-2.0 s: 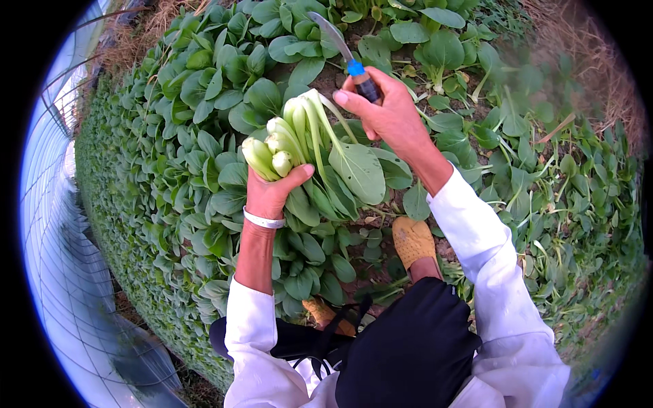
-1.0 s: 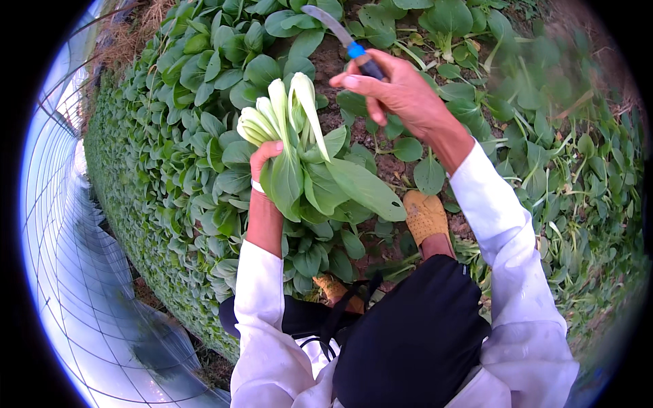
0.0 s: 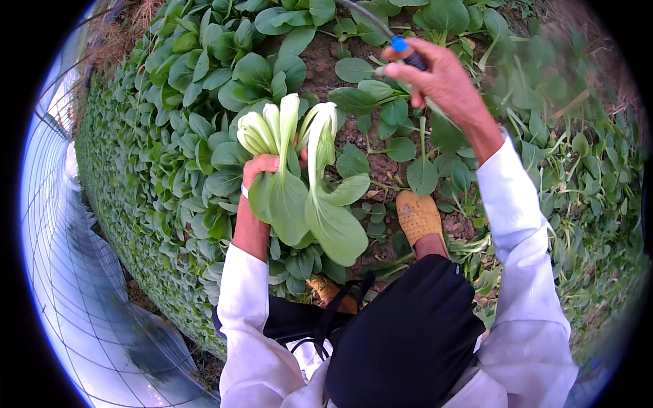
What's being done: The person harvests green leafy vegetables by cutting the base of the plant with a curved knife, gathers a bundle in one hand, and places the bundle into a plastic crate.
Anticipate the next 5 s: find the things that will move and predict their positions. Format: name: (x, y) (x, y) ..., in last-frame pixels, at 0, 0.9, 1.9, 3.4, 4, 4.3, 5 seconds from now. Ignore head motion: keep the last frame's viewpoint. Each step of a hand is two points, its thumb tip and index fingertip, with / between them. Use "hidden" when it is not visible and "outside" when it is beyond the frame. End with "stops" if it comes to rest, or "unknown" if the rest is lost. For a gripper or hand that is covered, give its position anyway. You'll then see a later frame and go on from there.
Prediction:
curved knife with blue collar: (392, 38) (356, 42) (360, 23) (353, 23) (386, 4) outside (346, 15)
bundle of bok choy: (294, 165) (322, 137) (309, 39) (308, 43) (274, 50) (291, 97) (324, 96)
left hand: (271, 164)/(296, 136) (332, 142)/(317, 111) (298, 31)/(302, 24) (294, 45)/(303, 32) (268, 55)/(270, 36) (283, 91)/(295, 79) (330, 101)/(322, 80)
right hand: (389, 76)/(388, 62) (346, 81)/(362, 86) (357, 25)/(365, 33) (350, 26)/(359, 44) (374, 20)/(370, 30) (354, 17)/(351, 23) (334, 40)/(346, 48)

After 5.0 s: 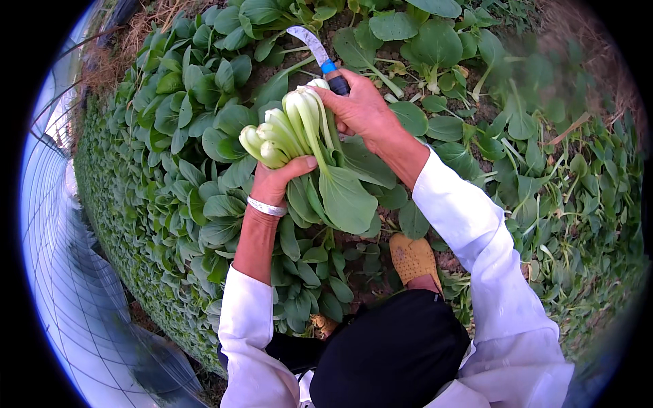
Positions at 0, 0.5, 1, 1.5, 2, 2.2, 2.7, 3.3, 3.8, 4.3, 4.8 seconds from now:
curved knife with blue collar: (323, 60) (325, 94) (361, 29) (351, 29) (343, 30) (340, 39) (343, 39) (345, 38) (334, 33) (328, 38) (354, 20)
bundle of bok choy: (306, 153) (298, 165) (295, 103) (327, 69) (298, 66) (293, 50) (282, 68) (290, 68) (291, 58) (289, 65) (257, 123)
left hand: (312, 161)/(304, 133) (300, 191)/(290, 140) (279, 117)/(288, 76) (318, 52)/(315, 56) (286, 49)/(290, 46) (282, 33)/(286, 30) (270, 58)/(275, 49) (270, 66)/(277, 50) (271, 57)/(276, 47) (270, 65)/(275, 60) (256, 147)/(256, 99)
right hand: (311, 91)/(326, 97) (336, 138)/(342, 129) (356, 38)/(365, 53) (366, 31)/(371, 43) (341, 34)/(349, 43) (337, 41)/(348, 48) (339, 43)/(349, 51) (345, 43)/(352, 50) (330, 33)/(338, 44) (323, 39)/(336, 54) (335, 46)/(324, 41)

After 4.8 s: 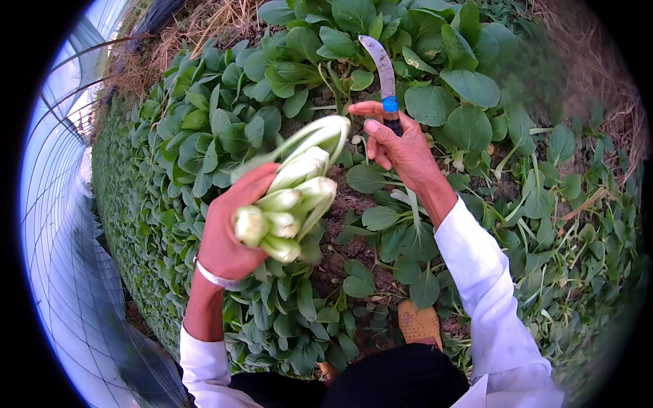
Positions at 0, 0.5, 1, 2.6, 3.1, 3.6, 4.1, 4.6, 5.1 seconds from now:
curved knife with blue collar: (389, 92) (348, 110) (370, 114) (374, 155) (299, 176) (299, 162) (310, 192) (357, 161) (405, 147)
bundle of bok choy: (286, 204) (270, 261) (241, 280) (259, 268) (290, 266) (282, 266) (295, 262) (297, 264) (257, 281)
left hand: (284, 228)/(285, 178) (261, 272)/(258, 232) (224, 286)/(219, 254) (249, 273)/(263, 245) (275, 264)/(297, 229) (279, 272)/(285, 222) (286, 267)/(296, 232) (282, 268)/(298, 231) (241, 283)/(253, 233)
right hand: (367, 122)/(355, 109) (342, 149)/(345, 150) (343, 152)/(364, 146) (387, 176)/(388, 162) (295, 221)/(305, 206) (312, 201)/(325, 185) (330, 220)/(332, 213) (342, 193)/(364, 182) (393, 163)/(392, 158)

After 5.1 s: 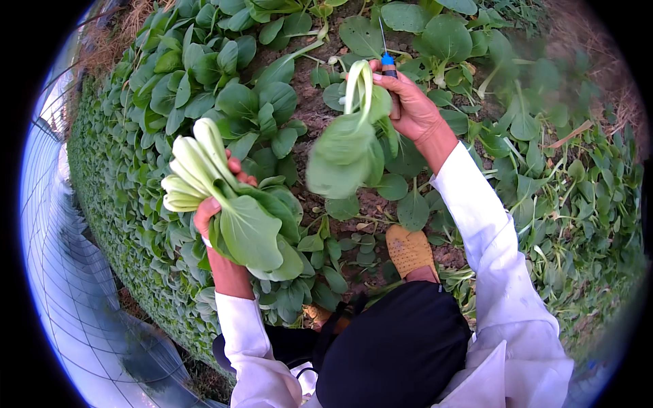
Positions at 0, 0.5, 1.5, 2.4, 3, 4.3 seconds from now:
curved knife with blue collar: (387, 55) (357, 52) (322, 45) (329, 18) (324, 14) (237, 80)
bundle of bok choy: (233, 202) (309, 158) (275, 67) (269, 34) (279, 38) (183, 253)
left hand: (214, 203)/(227, 150) (310, 165)/(295, 123) (267, 81)/(267, 51) (253, 35)/(261, 23) (261, 39)/(267, 30) (176, 262)/(169, 220)
right hand: (375, 70)/(373, 67) (338, 79)/(333, 69) (328, 58)/(339, 55) (329, 17)/(333, 27) (321, 9)/(329, 18) (222, 123)/(251, 114)

